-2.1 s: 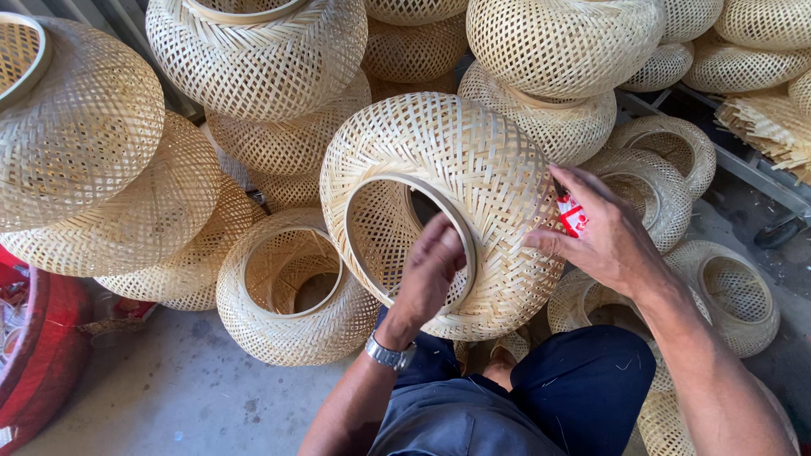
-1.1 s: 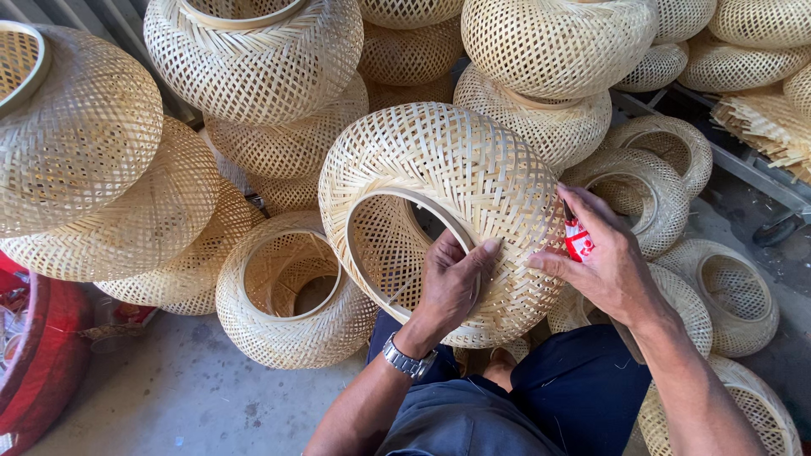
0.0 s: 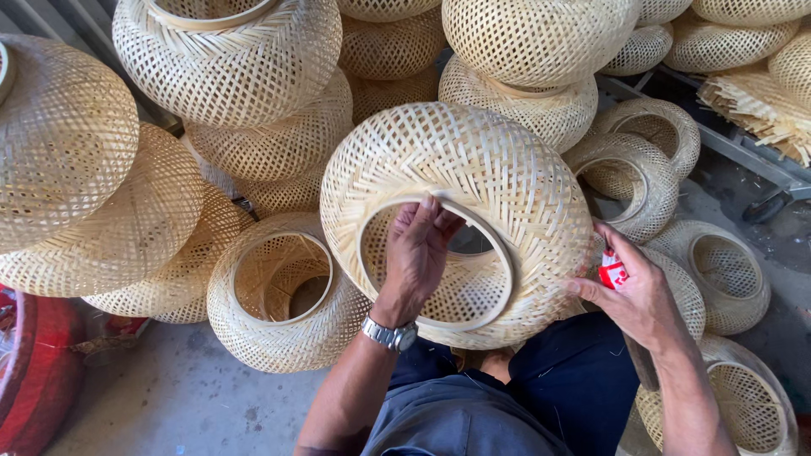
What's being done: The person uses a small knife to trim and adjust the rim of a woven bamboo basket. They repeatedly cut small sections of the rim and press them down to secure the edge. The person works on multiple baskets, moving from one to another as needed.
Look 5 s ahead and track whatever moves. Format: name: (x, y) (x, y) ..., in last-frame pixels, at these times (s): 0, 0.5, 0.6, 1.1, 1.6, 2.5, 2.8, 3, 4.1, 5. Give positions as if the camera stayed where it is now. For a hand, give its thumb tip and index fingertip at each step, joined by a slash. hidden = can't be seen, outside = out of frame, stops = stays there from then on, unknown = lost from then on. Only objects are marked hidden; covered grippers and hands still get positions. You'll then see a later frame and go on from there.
round woven bamboo basket: (456, 224) (432, 205) (427, 210) (420, 210) (418, 212) (443, 211) (453, 216) (446, 209) (441, 223) (434, 218)
small knife with red-and-white wrapped handle: (613, 274) (546, 273) (532, 268) (516, 255) (531, 258) (560, 263) (565, 287) (567, 299) (572, 275) (532, 267)
left hand: (427, 199)/(436, 205) (419, 180)/(428, 184) (418, 181)/(427, 185) (415, 182)/(426, 188) (412, 186)/(421, 188) (471, 232)/(467, 216) (483, 233)/(489, 239) (479, 238)/(478, 247) (493, 247)/(479, 224) (498, 259)/(486, 225)
right hand: (567, 285)/(595, 225) (537, 278)/(547, 224) (522, 280)/(532, 229) (507, 267)/(509, 213) (534, 251)/(542, 217) (518, 268)/(566, 214) (522, 284)/(574, 234) (533, 290)/(563, 247) (533, 277)/(575, 218) (531, 286)/(520, 216)

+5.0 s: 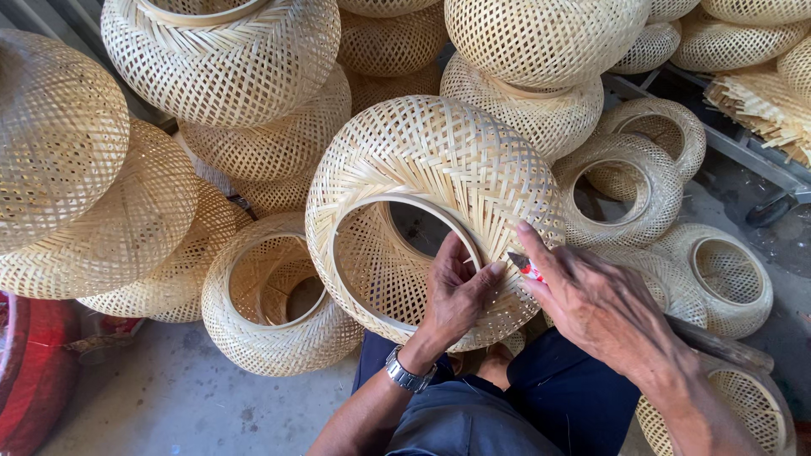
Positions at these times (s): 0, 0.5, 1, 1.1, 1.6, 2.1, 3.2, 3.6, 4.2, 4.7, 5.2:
round woven bamboo basket: (435, 222) (436, 224) (436, 227) (438, 229) (437, 225) (441, 227) (424, 170) (420, 191) (454, 222) (465, 235) (438, 220)
small knife with red-and-white wrapped handle: (535, 274) (561, 277) (581, 272) (575, 273) (542, 277) (632, 223) (557, 355) (578, 333) (599, 242) (610, 274) (566, 323)
left hand: (499, 265)/(488, 229) (499, 267)/(487, 231) (503, 270)/(494, 239) (508, 272)/(498, 240) (503, 272)/(492, 239) (508, 280)/(501, 249) (478, 215)/(470, 186) (484, 242)/(477, 225) (489, 270)/(487, 240) (479, 237)/(478, 219) (473, 250)/(469, 235)
right hand: (532, 293)/(523, 222) (548, 284)/(515, 238) (553, 289)/(525, 242) (571, 255)/(562, 211) (539, 295)/(526, 223) (623, 226)/(629, 184) (562, 317)/(540, 317) (559, 305)/(559, 287) (553, 250)/(583, 197) (565, 277)/(597, 229) (541, 324)/(537, 266)

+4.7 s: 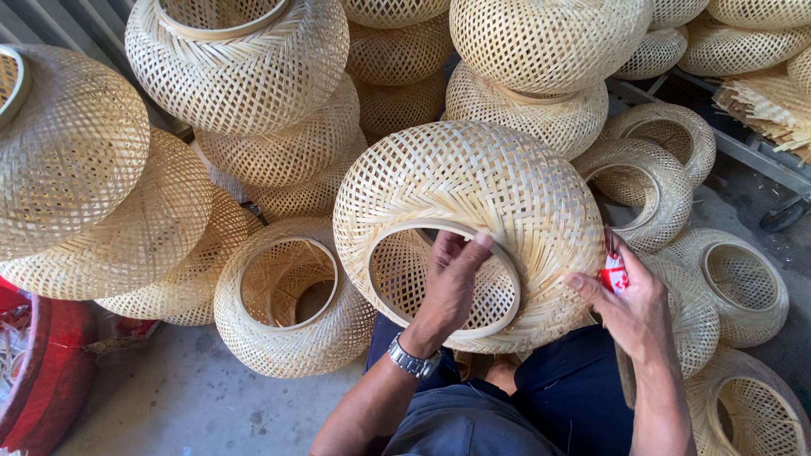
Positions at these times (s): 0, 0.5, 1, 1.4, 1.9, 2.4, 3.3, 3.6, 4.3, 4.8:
round woven bamboo basket: (469, 236) (442, 220) (441, 222) (441, 223) (440, 225) (439, 224) (448, 235) (454, 238) (462, 238) (462, 237)
small knife with red-and-white wrapped handle: (615, 275) (569, 323) (529, 319) (525, 319) (522, 318) (528, 318) (561, 239) (540, 237) (532, 248) (540, 240)
left hand: (483, 238)/(482, 219) (476, 250)/(472, 235) (472, 261)/(470, 244) (470, 262)/(469, 252) (466, 261)/(466, 249) (463, 261)/(460, 242) (473, 266)/(467, 245) (479, 271)/(474, 240) stops
right hand: (569, 277)/(601, 230) (544, 323)/(540, 266) (496, 326)/(500, 258) (493, 329)/(495, 259) (488, 328)/(490, 262) (493, 328)/(495, 265) (534, 265)/(519, 225) (520, 275)/(501, 234) (516, 285)/(494, 234) (519, 277)/(497, 230)

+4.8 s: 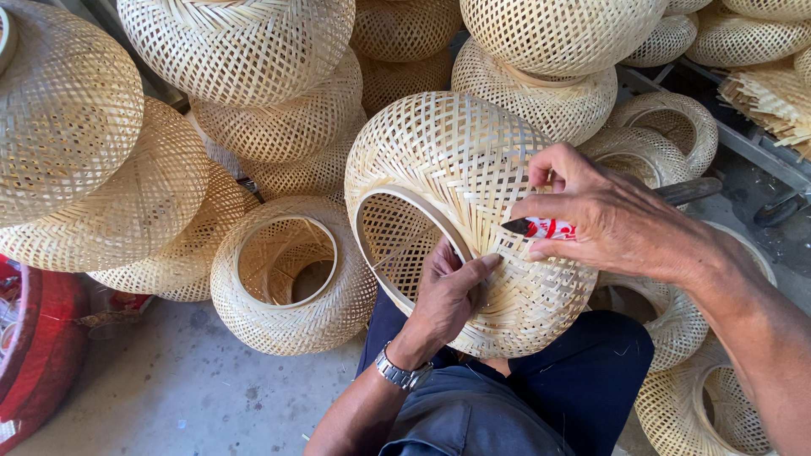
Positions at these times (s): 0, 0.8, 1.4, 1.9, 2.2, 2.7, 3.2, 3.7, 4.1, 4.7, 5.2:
round woven bamboo basket: (470, 223) (473, 221) (468, 218) (457, 208) stops
small knife with red-and-white wrapped handle: (553, 229) (562, 222) (599, 213) (547, 312) (524, 321) (542, 323) (563, 297) (535, 322) (531, 318) (535, 317) (545, 327)
left hand: (490, 261)/(488, 229) (488, 259)/(484, 216) (474, 262)/(472, 205) (483, 260)/(460, 207) (486, 257)/(467, 205) (489, 255)/(468, 208) (475, 243)/(467, 212) (481, 246)/(470, 222) (481, 248)/(470, 223) (487, 254)/(472, 222) (489, 253)/(472, 222)
right hand: (528, 267)/(508, 217) (539, 257)/(518, 204) (554, 241)/(556, 185) (514, 335)/(506, 256) (493, 338)/(492, 256) (507, 339)/(505, 262) (521, 296)/(537, 237) (494, 332)/(506, 251) (493, 333)/(499, 252) (500, 333)/(504, 257) (511, 336)/(517, 262)

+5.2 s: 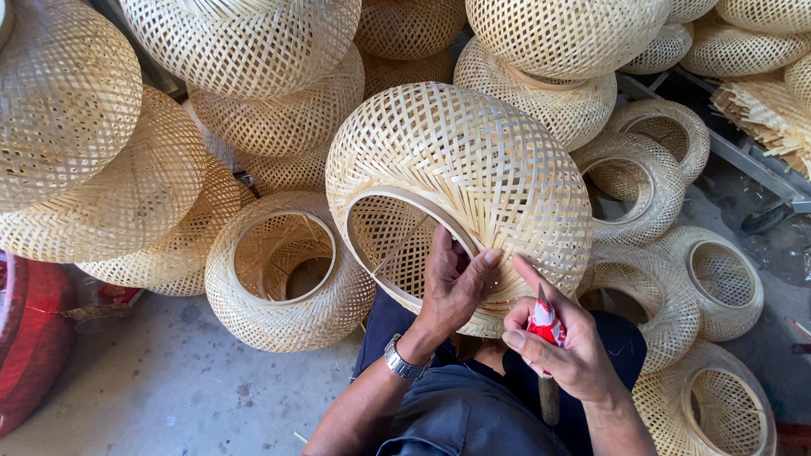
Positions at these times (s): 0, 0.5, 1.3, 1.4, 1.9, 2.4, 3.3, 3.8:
round woven bamboo basket: (459, 208) (457, 210) (452, 205) (452, 206) (452, 206) (449, 203) (440, 202) (437, 201)
small knife with red-and-white wrapped handle: (546, 328) (536, 330) (532, 331) (534, 330) (545, 326) (535, 328) (532, 327) (528, 326)
left hand: (493, 253)/(476, 222) (493, 254)/(477, 229) (489, 249)/(467, 215) (489, 249)/(466, 214) (493, 254)/(465, 212) (486, 249)/(456, 207) (483, 249)/(453, 211) (484, 255)/(451, 212)
right hand: (513, 336)/(520, 263) (508, 341)/(513, 260) (503, 339)/(512, 260) (504, 340)/(509, 260) (513, 333)/(516, 262) (505, 337)/(512, 262) (502, 335)/(507, 262) (500, 339)/(500, 261)

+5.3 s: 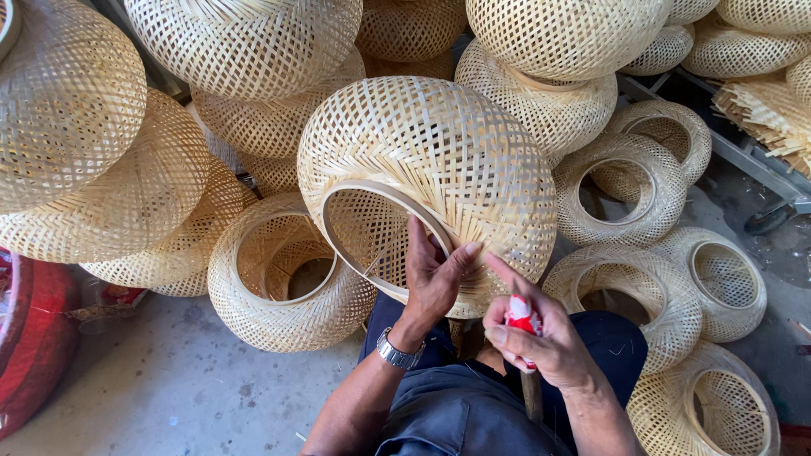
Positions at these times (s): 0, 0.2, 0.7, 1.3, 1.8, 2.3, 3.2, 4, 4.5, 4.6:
round woven bamboo basket: (427, 196) (424, 194) (425, 193) (423, 195) (419, 192) (415, 192) stops
small knife with red-and-white wrapped handle: (523, 320) (532, 314) (518, 318) (512, 318) (515, 315) (508, 315) (506, 314) (510, 278) (509, 275) (509, 271)
left hand: (475, 243)/(444, 208) (469, 239)/(435, 198) (473, 239)/(436, 200) (470, 249)/(429, 201) (463, 241)/(414, 194) (468, 246)/(408, 195) (466, 245)/(404, 192) (466, 242)/(396, 192) stops
right hand: (497, 332)/(495, 258) (504, 328)/(505, 255) (491, 326)/(495, 250) (488, 333)/(488, 252) (487, 327)/(491, 251) (482, 329)/(481, 250) (479, 326)/(482, 254) (490, 283)/(493, 218) stops

